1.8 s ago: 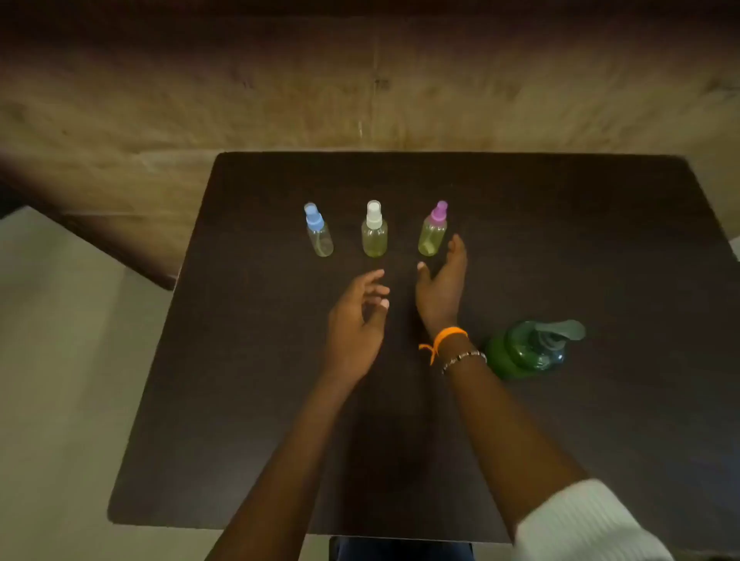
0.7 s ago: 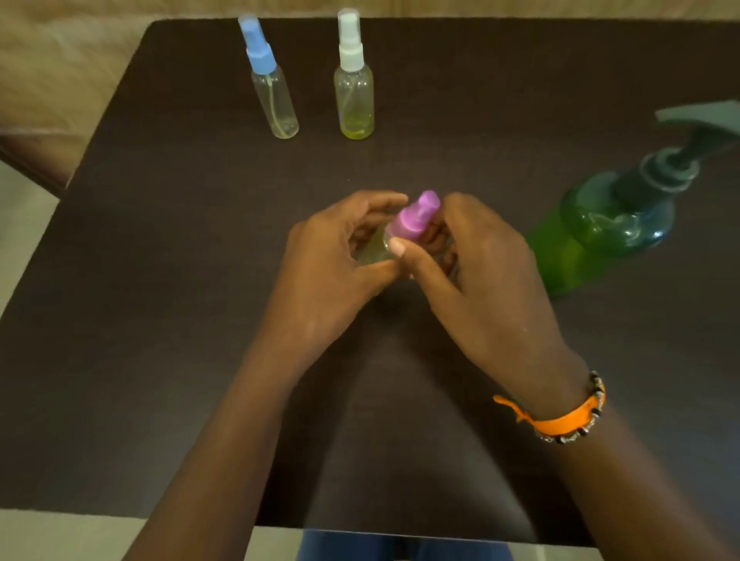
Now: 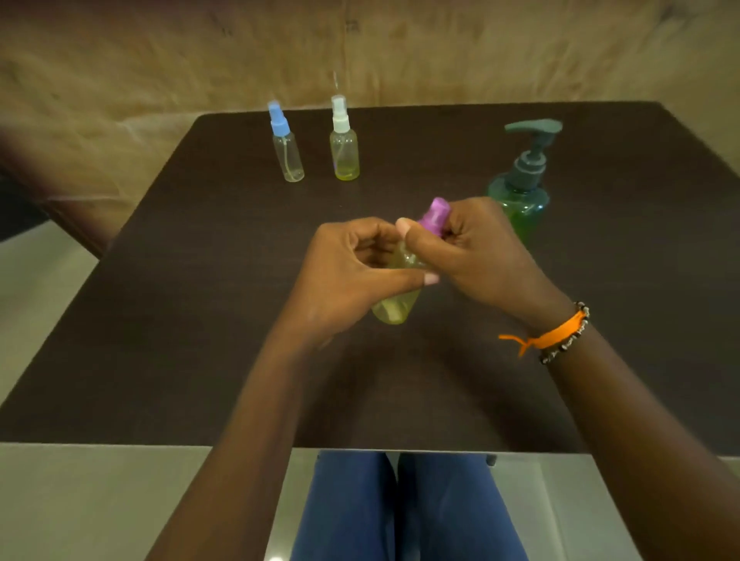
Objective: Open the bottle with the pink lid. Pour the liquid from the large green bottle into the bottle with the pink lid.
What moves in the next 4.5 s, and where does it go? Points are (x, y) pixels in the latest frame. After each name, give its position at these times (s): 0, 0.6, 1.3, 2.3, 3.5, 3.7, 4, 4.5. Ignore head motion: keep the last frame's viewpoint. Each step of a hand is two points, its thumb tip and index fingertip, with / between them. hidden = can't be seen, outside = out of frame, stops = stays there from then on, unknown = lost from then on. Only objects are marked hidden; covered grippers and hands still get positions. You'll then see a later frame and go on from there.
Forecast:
small clear plastic bottle: (400, 289) (412, 297) (414, 290) (440, 275) (444, 272) (440, 268) (439, 264) (430, 238)
pink spray cap with tube: (434, 219) (459, 239) (462, 232) (656, 266) (558, 308) (558, 308) (558, 308) hidden
large green pump bottle: (517, 206) (517, 206) (517, 206) (517, 206) (517, 206) (517, 206) (498, 226) (487, 250)
left hand: (433, 281)/(417, 249) (457, 306)/(429, 272) (457, 295)/(441, 257) (463, 268)/(448, 241) (472, 273)/(451, 243) (467, 265)/(449, 238) (468, 261)/(449, 233) (460, 230)/(436, 199)
right hand: (402, 217)/(451, 260) (421, 243)/(456, 282) (423, 261)/(433, 242) (616, 264)/(642, 227) (594, 210)/(591, 177) (532, 182)/(572, 115) (483, 203)/(540, 119) (470, 235)/(528, 144)

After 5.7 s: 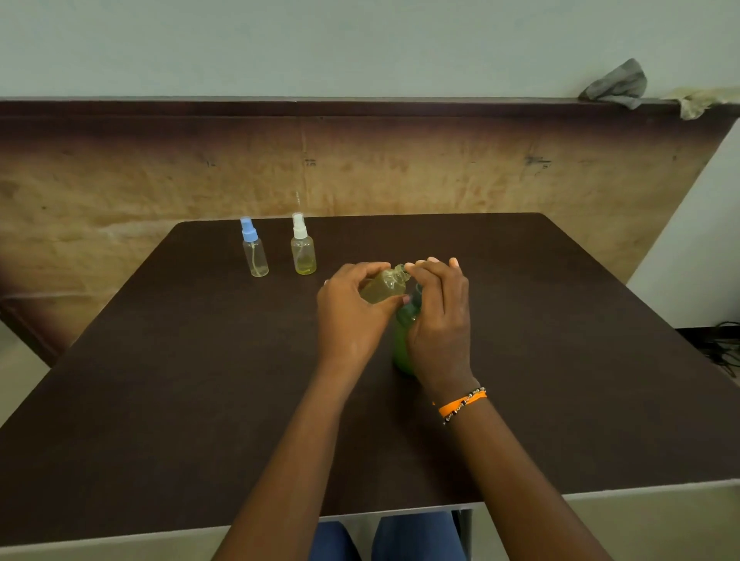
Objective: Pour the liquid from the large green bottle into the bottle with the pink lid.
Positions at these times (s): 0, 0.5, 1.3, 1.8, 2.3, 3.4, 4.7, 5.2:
left hand: (411, 296)/(391, 262) (412, 291)/(394, 257) (413, 286)/(396, 257) (412, 290)/(392, 256) (409, 285)/(394, 258) (407, 289)/(392, 248) (384, 303)/(385, 254) (378, 307)/(384, 256)
right hand: (424, 286)/(418, 261) (428, 283)/(417, 260) (420, 279)/(417, 270) (425, 288)/(415, 267) (419, 269)/(415, 269) (442, 277)/(419, 268) (445, 267)/(420, 264) (440, 269)/(419, 267)

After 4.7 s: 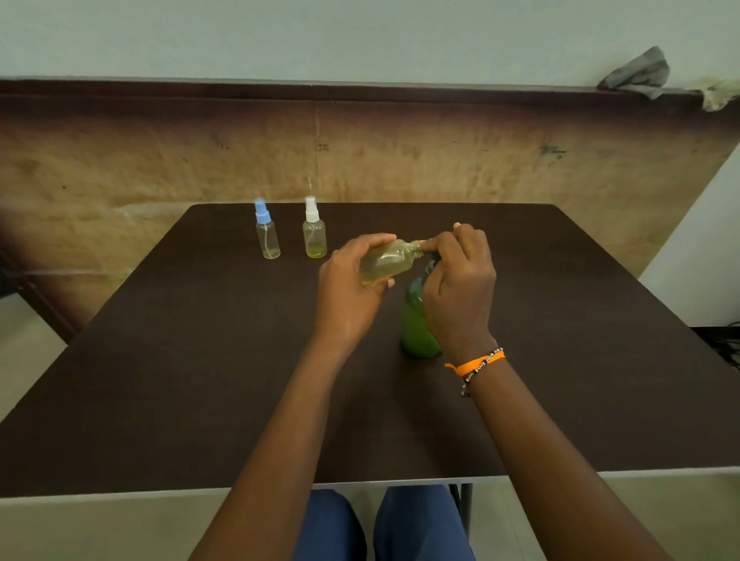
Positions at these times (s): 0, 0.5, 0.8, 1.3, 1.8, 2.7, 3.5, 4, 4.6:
small clear plastic bottle: (387, 260) (386, 263) (384, 267) (385, 267) (387, 269) (386, 267) (389, 269) (388, 269) (388, 275)

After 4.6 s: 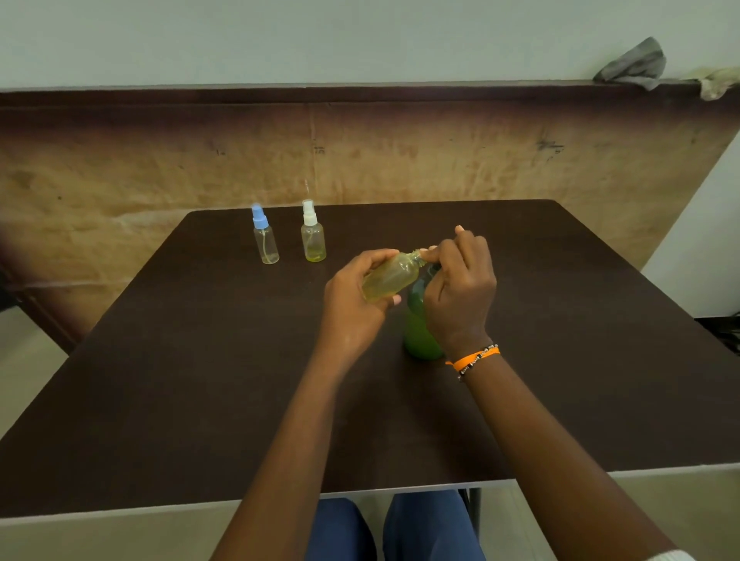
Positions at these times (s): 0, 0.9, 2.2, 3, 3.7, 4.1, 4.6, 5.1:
right hand: (460, 255)/(435, 258) (461, 246)/(437, 253) (462, 252)/(438, 256) (460, 254)/(436, 259) (463, 251)/(439, 251) (465, 257)/(439, 254) (457, 265)/(437, 241) (459, 262)/(441, 244)

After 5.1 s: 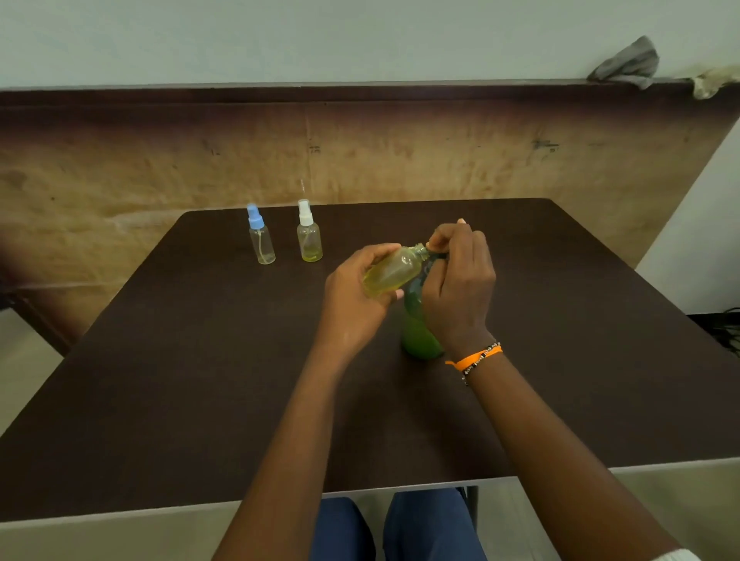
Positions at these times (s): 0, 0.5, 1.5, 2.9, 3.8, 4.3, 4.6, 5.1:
right hand: (455, 261)/(436, 243) (458, 260)/(438, 247) (466, 257)/(441, 245) (468, 252)/(439, 240) (474, 251)/(446, 240) (477, 245)/(448, 239) (468, 255)/(442, 248) (467, 247)/(440, 240)

